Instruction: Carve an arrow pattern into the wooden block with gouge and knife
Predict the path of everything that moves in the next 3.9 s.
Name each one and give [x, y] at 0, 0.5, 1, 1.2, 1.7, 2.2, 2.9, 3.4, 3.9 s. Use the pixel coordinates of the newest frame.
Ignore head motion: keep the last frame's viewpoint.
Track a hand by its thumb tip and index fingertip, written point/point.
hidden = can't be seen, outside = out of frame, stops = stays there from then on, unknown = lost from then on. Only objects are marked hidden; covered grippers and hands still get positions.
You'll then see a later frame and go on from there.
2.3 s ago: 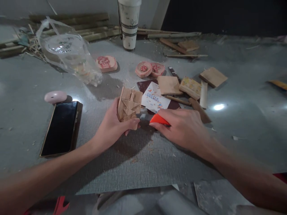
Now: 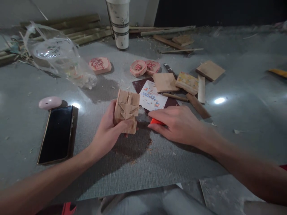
orange-red utility knife: [153, 121] [156, 115] [154, 121] [153, 122] [151, 124] stops
left hand: [134, 121]/[127, 106] [137, 120]/[129, 106] [136, 121]/[129, 108] [136, 121]/[129, 108] [142, 126]/[128, 108] [142, 124]/[127, 107] [141, 121]/[127, 107] stops
right hand: [149, 123]/[151, 122] [152, 118]/[155, 116] [148, 124]/[150, 122] [148, 124]/[149, 122] [145, 126]/[149, 126] [144, 127]/[147, 124] [145, 125]/[150, 122] [146, 126]/[151, 126] [146, 126]/[148, 121]

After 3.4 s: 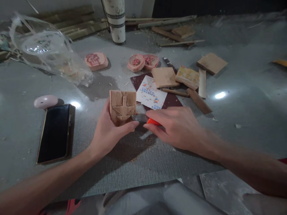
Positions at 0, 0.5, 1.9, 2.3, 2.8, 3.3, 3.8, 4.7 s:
left hand: [140, 120]/[124, 101] [139, 119]/[123, 104] [133, 114]/[124, 97] [138, 121]/[122, 91] [141, 122]/[124, 92] [141, 118]/[125, 97] [141, 121]/[120, 91] [142, 119]/[125, 96]

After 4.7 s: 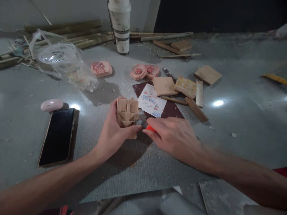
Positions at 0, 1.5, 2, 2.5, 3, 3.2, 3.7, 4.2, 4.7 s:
left hand: [143, 125]/[127, 102] [136, 122]/[121, 99] [133, 121]/[121, 99] [133, 121]/[123, 99] [134, 123]/[124, 99] [140, 128]/[126, 99] [142, 126]/[127, 99] [142, 124]/[127, 103] [141, 123]/[123, 99]

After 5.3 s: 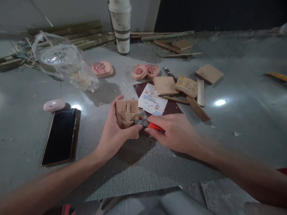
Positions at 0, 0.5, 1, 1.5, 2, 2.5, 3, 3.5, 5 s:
orange-red utility knife: [152, 125] [153, 125] [152, 127] [151, 120] [151, 117] [150, 121] [151, 124] [152, 126] [153, 126]
left hand: [142, 125]/[123, 97] [143, 125]/[126, 98] [143, 125]/[121, 103] [143, 126]/[123, 97] [140, 119]/[123, 98] [137, 123]/[122, 100] [140, 125]/[123, 101] [141, 126]/[123, 103] [141, 127]/[124, 105]
right hand: [145, 128]/[153, 130] [146, 127]/[154, 129] [146, 129]/[149, 128] [145, 123]/[150, 124] [144, 120]/[150, 122] [143, 125]/[146, 122] [143, 127]/[149, 127] [144, 129]/[148, 128] [146, 129]/[153, 129]

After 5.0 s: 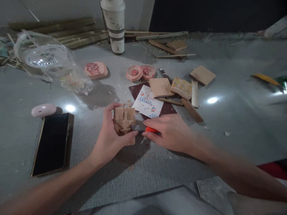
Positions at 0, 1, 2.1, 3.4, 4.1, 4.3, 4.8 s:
wooden block with carved arrow: [125, 124] [124, 126] [120, 110] [122, 125] [122, 124] [122, 124] [124, 122]
orange-red utility knife: [149, 129] [149, 128] [155, 124] [149, 130] [149, 133] [150, 132] [150, 128]
left hand: [137, 131]/[120, 108] [136, 127]/[119, 111] [118, 118]/[117, 104] [117, 116]/[115, 103] [112, 112]/[115, 103] [126, 122]/[116, 102] [132, 126]/[117, 102]
right hand: [143, 132]/[149, 132] [142, 131]/[147, 129] [146, 129]/[148, 125] [142, 134]/[146, 132] [142, 137]/[148, 135] [142, 137]/[148, 136] [143, 132]/[147, 131]

